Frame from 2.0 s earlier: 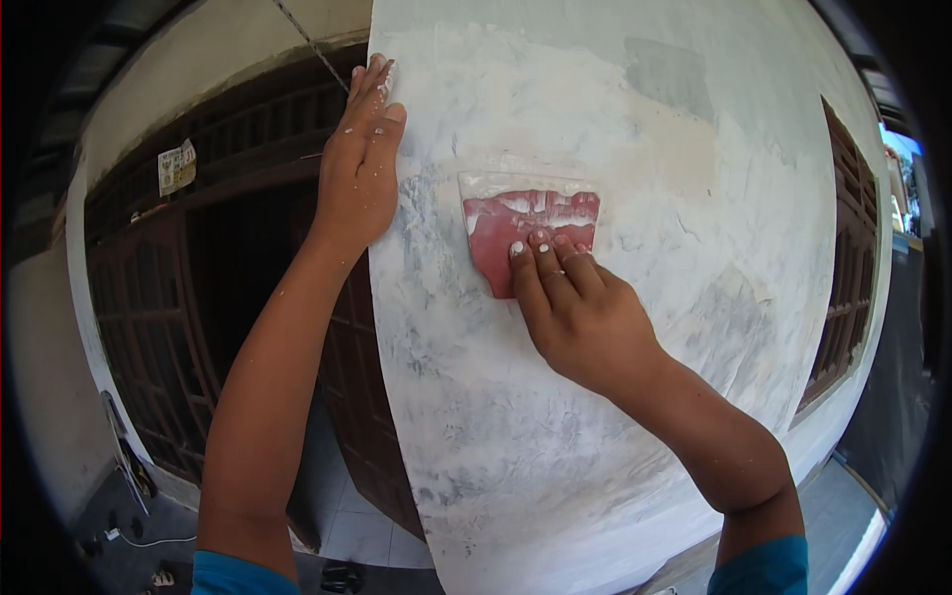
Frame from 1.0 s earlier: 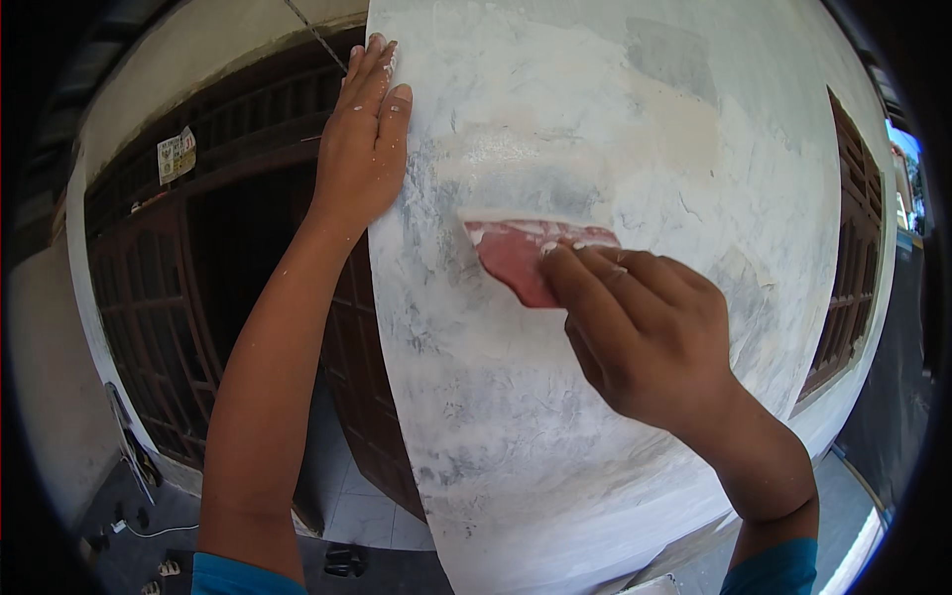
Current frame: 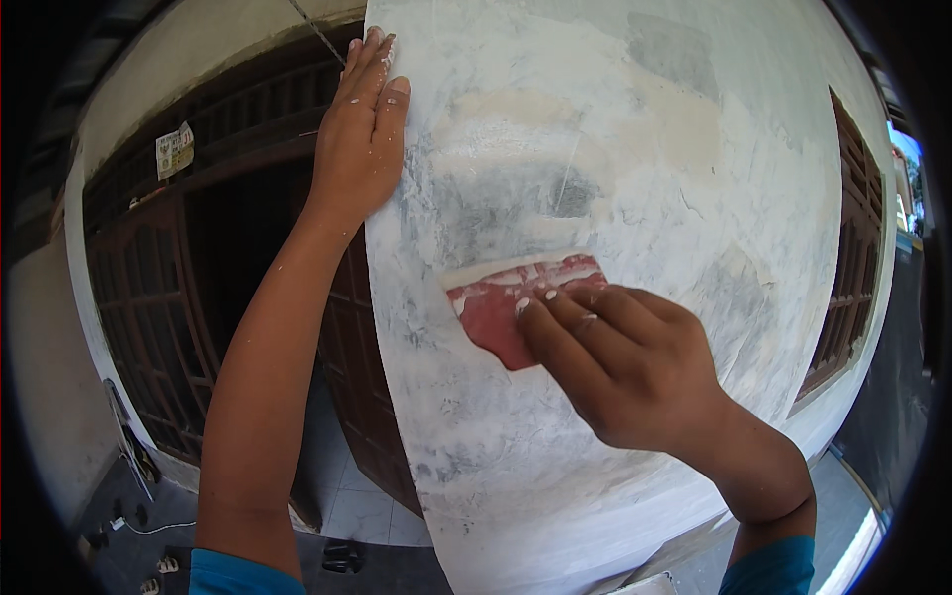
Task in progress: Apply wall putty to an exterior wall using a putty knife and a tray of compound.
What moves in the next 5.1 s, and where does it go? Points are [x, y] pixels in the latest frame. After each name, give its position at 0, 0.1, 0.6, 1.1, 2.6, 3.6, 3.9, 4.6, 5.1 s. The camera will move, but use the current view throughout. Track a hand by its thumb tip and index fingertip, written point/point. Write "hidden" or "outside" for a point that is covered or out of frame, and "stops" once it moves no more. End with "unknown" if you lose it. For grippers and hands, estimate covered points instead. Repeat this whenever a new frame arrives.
red plastic putty knife: [513, 299] [557, 154] [548, 339] [519, 378] [540, 230] [543, 110] [498, 339] [545, 315] [485, 318]
right hand: [561, 339]/[546, 304] [603, 225]/[591, 181] [597, 373]/[589, 341] [553, 398]/[544, 371] [553, 305]/[548, 266] [590, 185]/[591, 153] [522, 382]/[514, 358] [592, 342]/[582, 319] [523, 345]/[508, 328]

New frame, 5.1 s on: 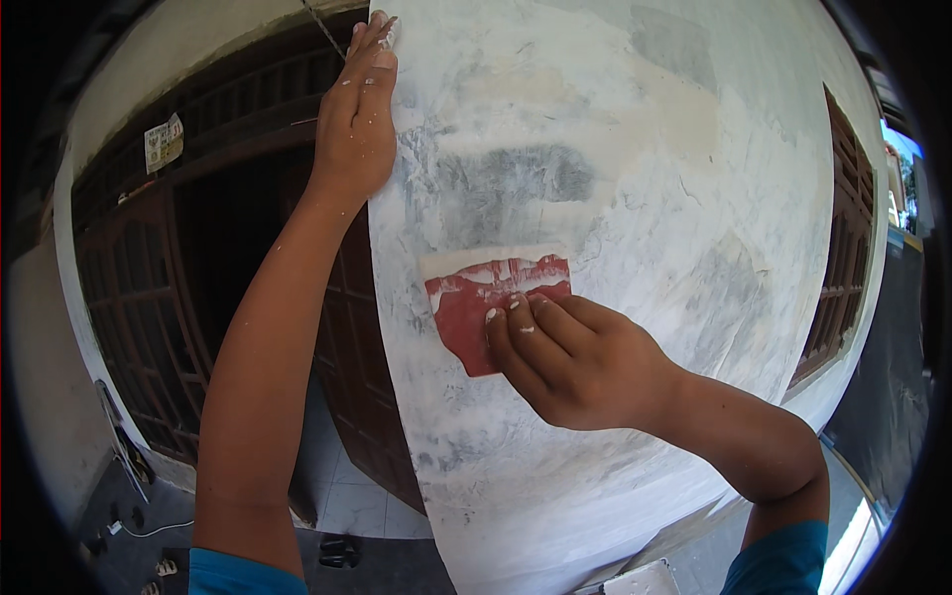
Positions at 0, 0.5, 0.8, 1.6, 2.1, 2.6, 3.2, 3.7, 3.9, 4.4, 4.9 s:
red plastic putty knife: [491, 300] [457, 278] [490, 474] [519, 319] [435, 250] [398, 62] [397, 128] [428, 104] [445, 193] [417, 79] [427, 82]
left hand: [388, 56]/[394, 25] [391, 54]/[385, 25] [401, 51]/[393, 11] [431, 343]/[403, 284] [437, 412]/[401, 362] [451, 434]/[412, 383] stops
right hand: [529, 327]/[514, 310] [496, 332]/[482, 308] [519, 496]/[505, 486] [567, 353]/[551, 332] [480, 301]/[457, 271] [455, 97]/[433, 74] [457, 168]/[434, 141] [490, 128]/[475, 105] [474, 260]/[460, 219] [477, 132]/[471, 106] [492, 156]/[476, 118]

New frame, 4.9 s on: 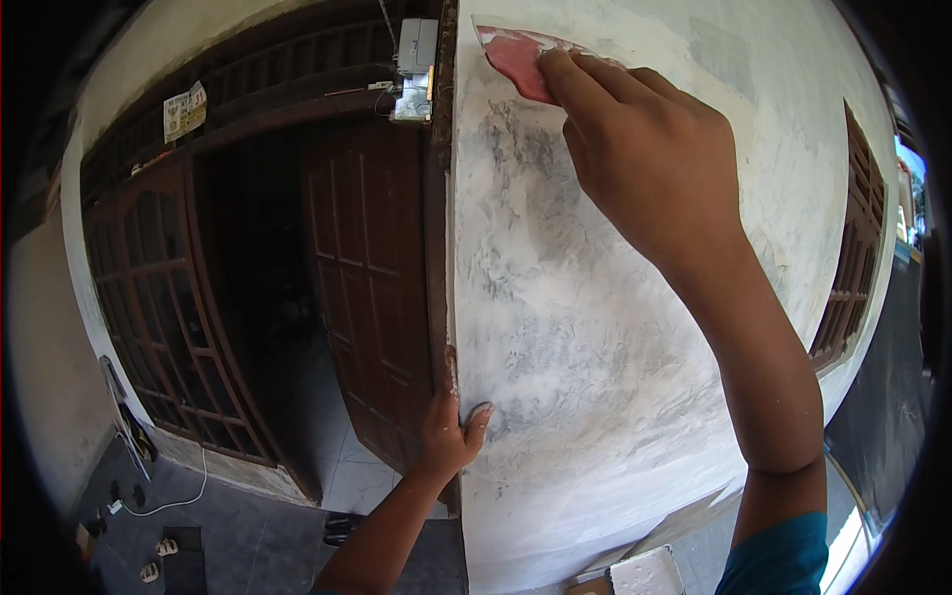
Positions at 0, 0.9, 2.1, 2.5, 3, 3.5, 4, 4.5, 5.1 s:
red plastic putty knife: [527, 61] [519, 441] [700, 580] [710, 578] [677, 589] outside outside outside outside
left hand: [485, 406]/[455, 360] [458, 420]/[454, 391] [592, 551]/[588, 551] [651, 556]/[637, 559] [615, 572]/[608, 581] outside outside outside outside
right hand: [581, 137]/[570, 101] [535, 480]/[524, 459] [707, 588]/[707, 583] [716, 585]/[715, 580] [686, 594]/outside outside outside outside outside

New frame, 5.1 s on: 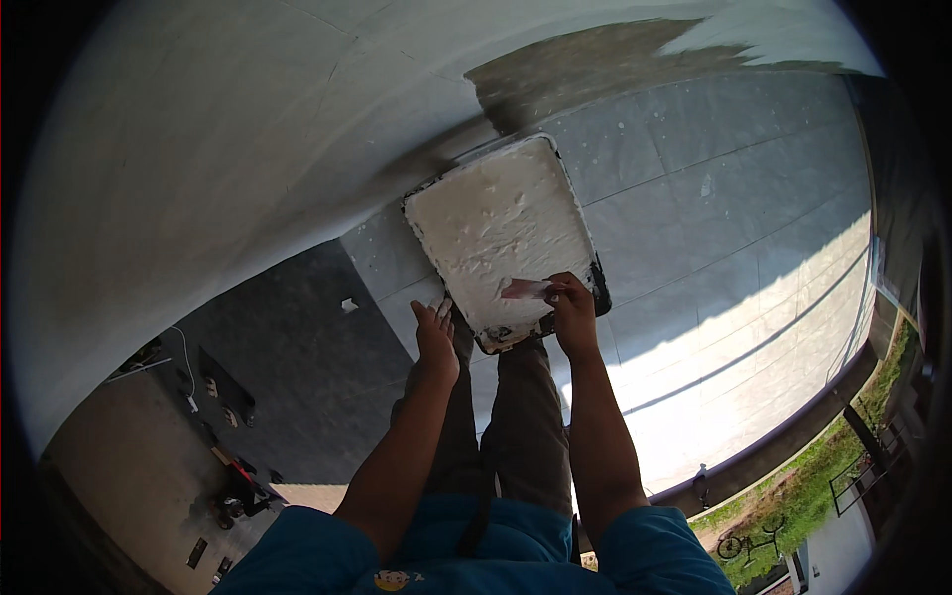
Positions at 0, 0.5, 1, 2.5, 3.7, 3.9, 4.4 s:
red plastic putty knife: [527, 290] [540, 277] [641, 274] hidden hidden hidden hidden
left hand: [410, 301]/[438, 299] [398, 320]/[422, 306] [361, 315]/[398, 280] unknown
right hand: [546, 294]/[539, 285] [561, 295]/[558, 276] [663, 300]/[667, 286] unknown

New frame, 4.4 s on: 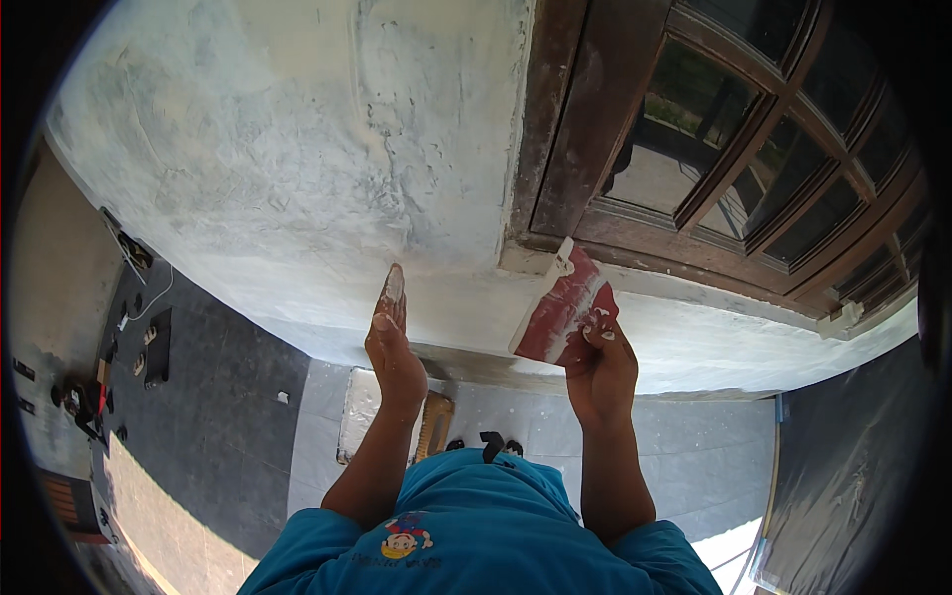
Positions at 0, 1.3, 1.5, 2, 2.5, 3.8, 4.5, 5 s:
red plastic putty knife: [564, 308] [540, 374] [528, 374] [500, 332] [527, 303] [480, 304] [503, 282] [534, 293]
left hand: [371, 315]/[390, 276] [406, 301]/[438, 279] [373, 290]/[406, 274] [358, 268]/[398, 258] [358, 268]/[393, 251] [361, 257]/[389, 247] stops
right hand: [594, 330]/[588, 301] [553, 399]/[556, 382] [541, 397]/[546, 382] [511, 361]/[513, 348] [489, 323]/[517, 311] [458, 333]/[482, 315] [485, 319]/[503, 294] [499, 317]/[522, 303]

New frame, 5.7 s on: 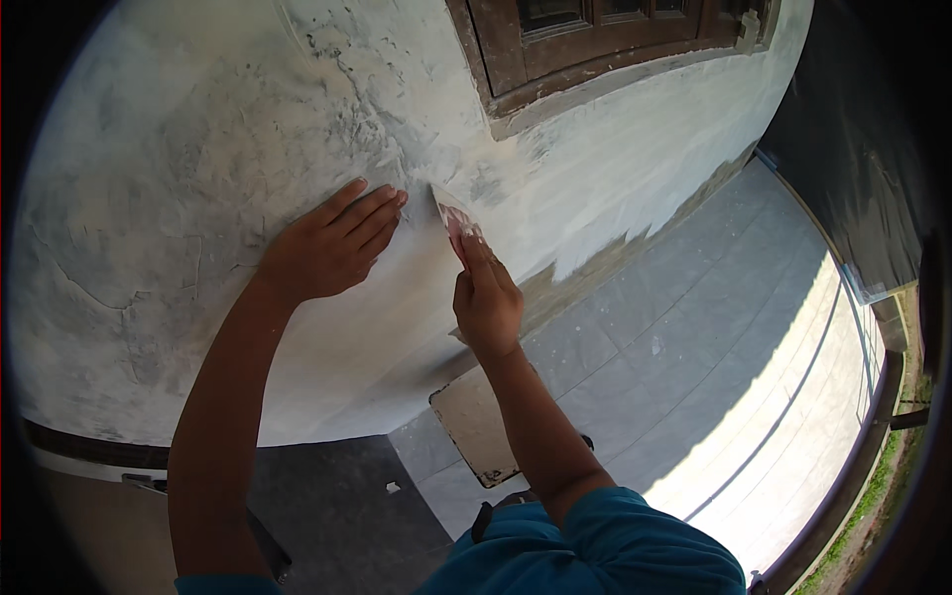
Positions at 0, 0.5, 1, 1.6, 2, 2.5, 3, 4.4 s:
red plastic putty knife: [455, 223] [499, 207] [515, 173] [455, 238] [508, 176] [449, 217] [437, 256] [480, 290]
left hand: [375, 245]/[390, 213] [373, 245]/[389, 213] [376, 243]/[397, 210] [373, 245]/[390, 214] [379, 241]/[398, 210] [381, 242]/[397, 212] [376, 243]/[394, 211] [323, 253]/[340, 203]
right hand: [472, 259]/[474, 224] [501, 255]/[507, 218] [539, 193]/[533, 173] [464, 273]/[473, 237] [495, 219]/[504, 186] [446, 255]/[450, 221] [439, 288]/[434, 260] [488, 317]/[488, 294]

